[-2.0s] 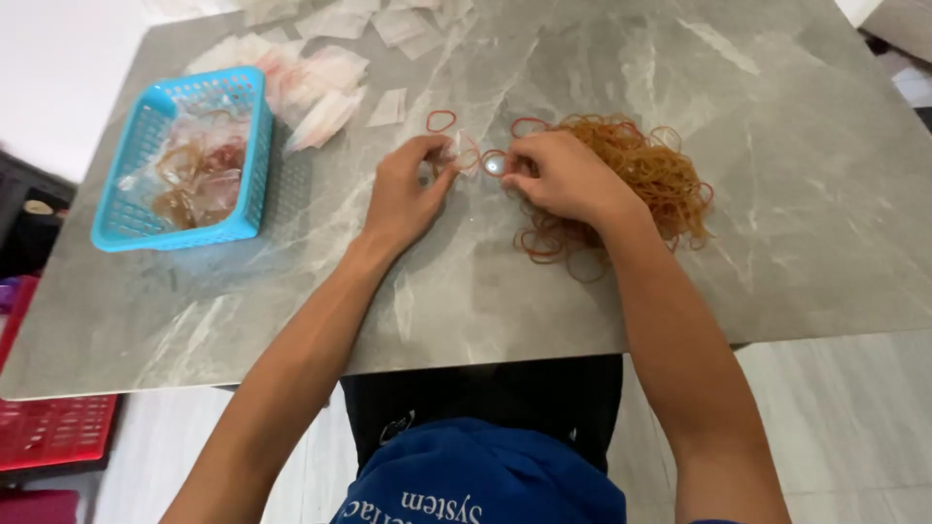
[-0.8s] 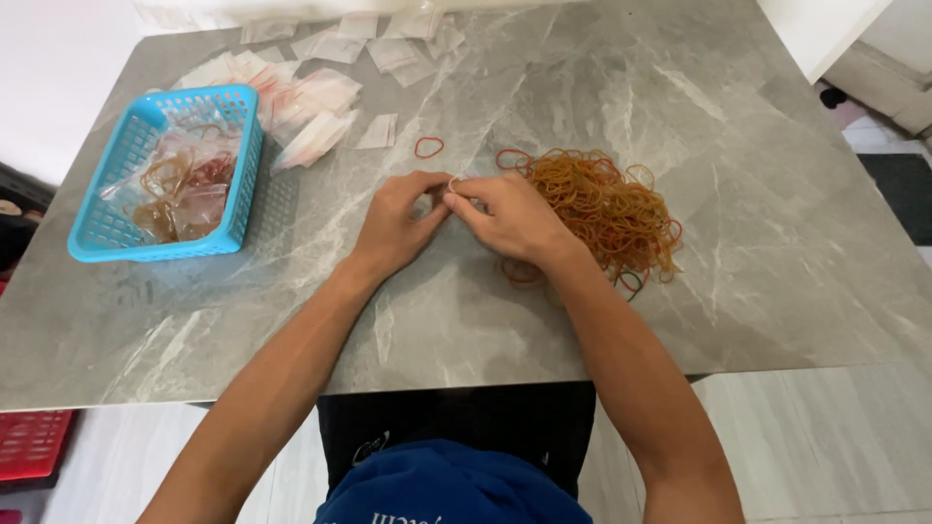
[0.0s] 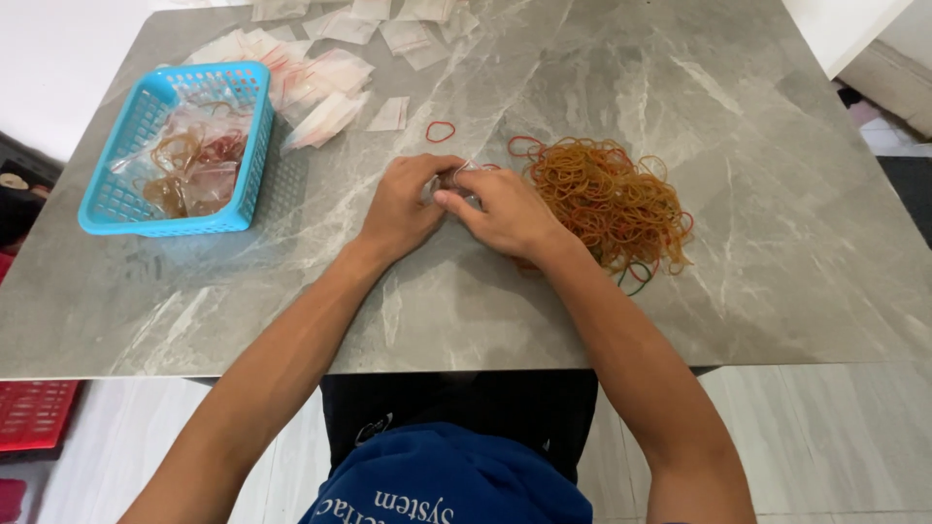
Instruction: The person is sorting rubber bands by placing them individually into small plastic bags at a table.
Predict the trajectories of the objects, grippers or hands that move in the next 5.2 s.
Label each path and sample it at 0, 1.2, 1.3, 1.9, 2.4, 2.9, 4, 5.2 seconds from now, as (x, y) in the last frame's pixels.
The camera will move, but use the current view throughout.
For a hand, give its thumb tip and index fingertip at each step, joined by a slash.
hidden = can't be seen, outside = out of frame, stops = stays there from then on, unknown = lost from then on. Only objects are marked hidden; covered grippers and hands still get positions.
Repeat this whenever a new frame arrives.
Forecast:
small clear zip bag: (440, 185) (451, 175) (452, 173) (449, 172) (446, 175) (447, 163) (448, 174) (434, 168)
left hand: (458, 187)/(464, 166) (456, 185)/(455, 161) (456, 186)/(456, 161) (457, 184)/(455, 158) (456, 188)/(455, 161) (446, 173)/(440, 152) (457, 184)/(454, 153) (455, 176)/(449, 147)
right hand: (443, 197)/(453, 200) (458, 177)/(455, 169) (454, 180)/(449, 172) (458, 178)/(451, 172) (450, 187)/(454, 180) (484, 183)/(495, 177) (457, 165)/(455, 160) (447, 178)/(444, 172)

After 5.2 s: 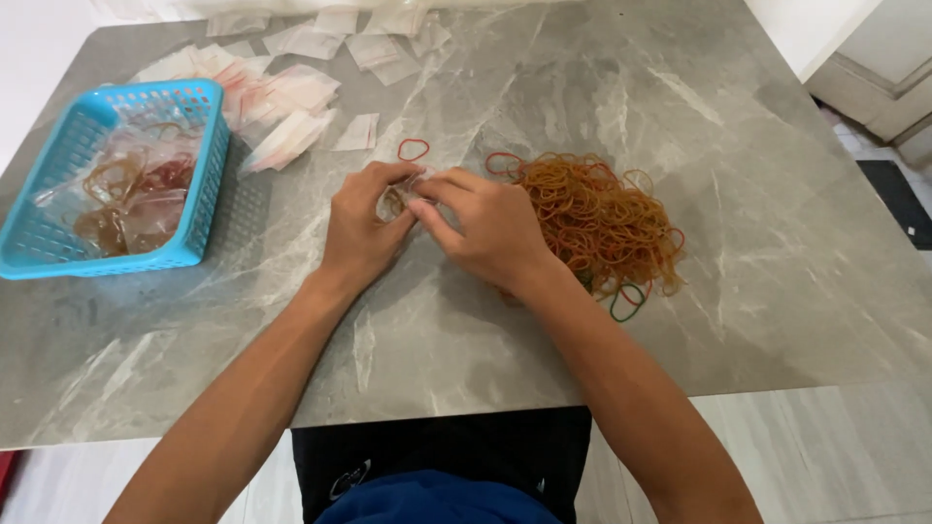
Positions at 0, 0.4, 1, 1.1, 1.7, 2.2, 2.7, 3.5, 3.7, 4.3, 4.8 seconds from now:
small clear zip bag: (402, 194) (418, 201) (408, 188) (409, 187) (442, 203) (453, 210) (440, 222) (428, 232) stops
left hand: (427, 201)/(418, 169) (440, 211)/(432, 175) (432, 197)/(413, 164) (434, 196)/(417, 161) (432, 190)/(428, 177) (444, 191)/(442, 182) (443, 186)/(438, 182) (436, 183)/(432, 184) (431, 179)/(427, 184) (429, 188)/(425, 197) (431, 190)/(426, 201)
right hand: (417, 205)/(414, 197) (407, 223)/(413, 217) (424, 201)/(423, 188) (418, 200)/(421, 181) (452, 177)/(464, 165) (447, 195)/(445, 168) (445, 197)/(444, 191) (443, 202)/(444, 200) (439, 207)/(443, 210) (436, 211)/(458, 228) (440, 209)/(468, 226)

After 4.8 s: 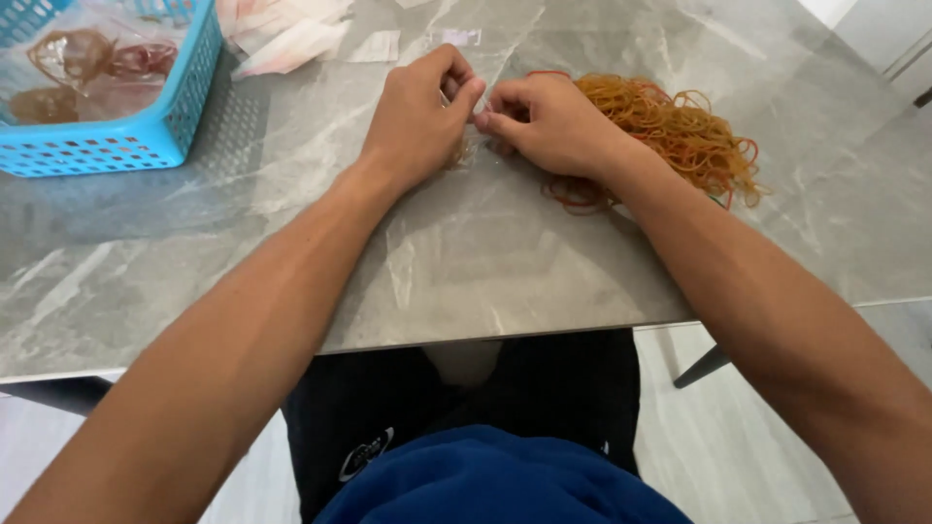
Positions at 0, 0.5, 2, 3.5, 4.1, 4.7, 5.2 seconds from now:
small clear zip bag: (467, 144) (464, 142) (471, 132) (456, 133) (454, 140) (454, 107) (77, 47)
left hand: (475, 83)/(468, 98) (473, 77)/(467, 96) (484, 74)/(471, 83) (468, 76)/(462, 82) (466, 74)/(461, 80) (455, 58)/(446, 72) outside/(19, 10)
right hand: (479, 117)/(512, 137) (476, 112)/(513, 130) (487, 99)/(489, 98) (480, 117)/(485, 123) (485, 111)/(484, 112) (498, 65)/(500, 86) (504, 116)/(512, 128)

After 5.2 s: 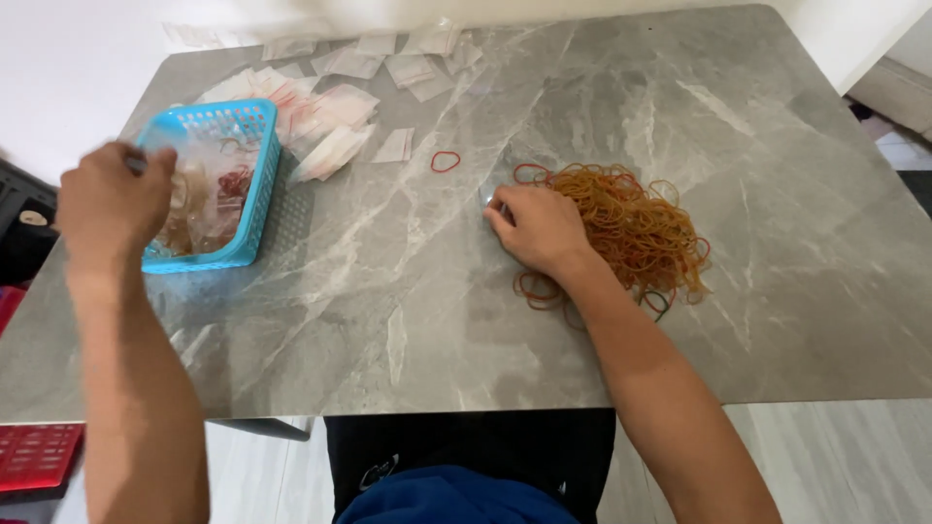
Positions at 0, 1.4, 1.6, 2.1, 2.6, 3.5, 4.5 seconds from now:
small clear zip bag: (184, 189) (197, 206) stops
small clear zip bag: (395, 146) (491, 189) (484, 203) (485, 207) (478, 209) stops
left hand: (167, 151)/(149, 169) (476, 180)/(476, 172) (483, 199)/(480, 189) (487, 196)/(475, 192) (470, 203)/(466, 200) (464, 200)/(456, 195) (491, 243)/(485, 180)
right hand: (490, 213)/(499, 219) (478, 184)/(481, 172) (484, 189)/(485, 186) (489, 200)/(484, 185) (482, 202)/(476, 195) (490, 201)/(491, 196) (496, 205)/(496, 191)

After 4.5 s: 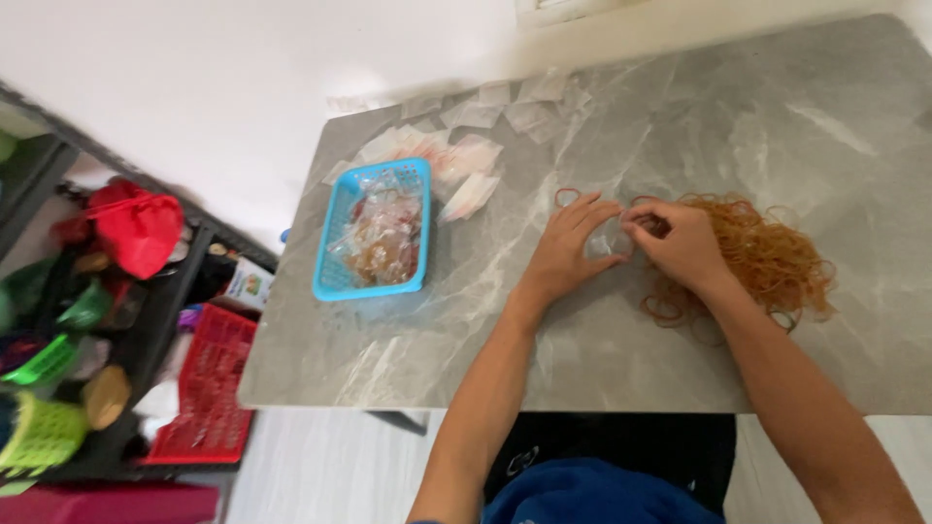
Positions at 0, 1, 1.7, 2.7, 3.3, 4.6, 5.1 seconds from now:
small clear zip bag: (609, 236) (610, 233) (611, 237) (618, 232) (618, 233) (621, 224) (626, 226)
right hand: (627, 228)/(627, 217) (627, 224)/(627, 211) (623, 229)/(621, 218) (625, 219)/(623, 213) (623, 222)/(623, 217) (646, 209)/(652, 201) (622, 220)/(624, 218)

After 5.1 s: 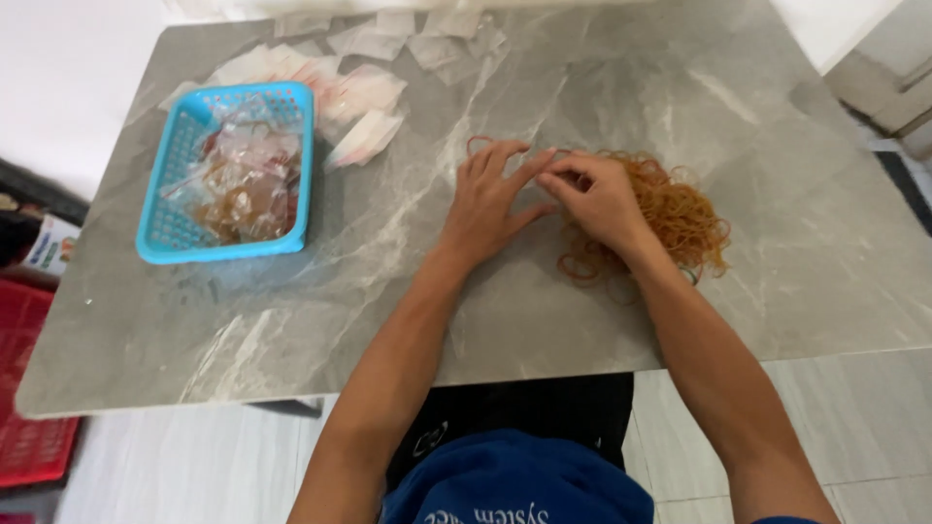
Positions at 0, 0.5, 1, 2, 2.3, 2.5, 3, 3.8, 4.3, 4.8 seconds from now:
amber rubber band: hidden hidden hidden hidden hidden hidden hidden (612, 238) (605, 212) (547, 184)
left hand: (549, 208)/(550, 156) (552, 180)/(537, 171) (534, 173)/(530, 173) (533, 187)/(527, 184) (525, 186)/(523, 172) (528, 178)/(528, 166) (552, 201)/(544, 157) (535, 188)/(524, 157) (540, 195)/(531, 163) (551, 202)/(540, 166)
right hand: (538, 178)/(540, 175) (537, 178)/(542, 168) (551, 162)/(556, 157) (545, 176)/(544, 179) (547, 170)/(548, 172) (558, 163)/(554, 164) (554, 164)/(560, 155) (618, 229)/(620, 234) (605, 201)/(609, 199) (553, 185)/(555, 177)

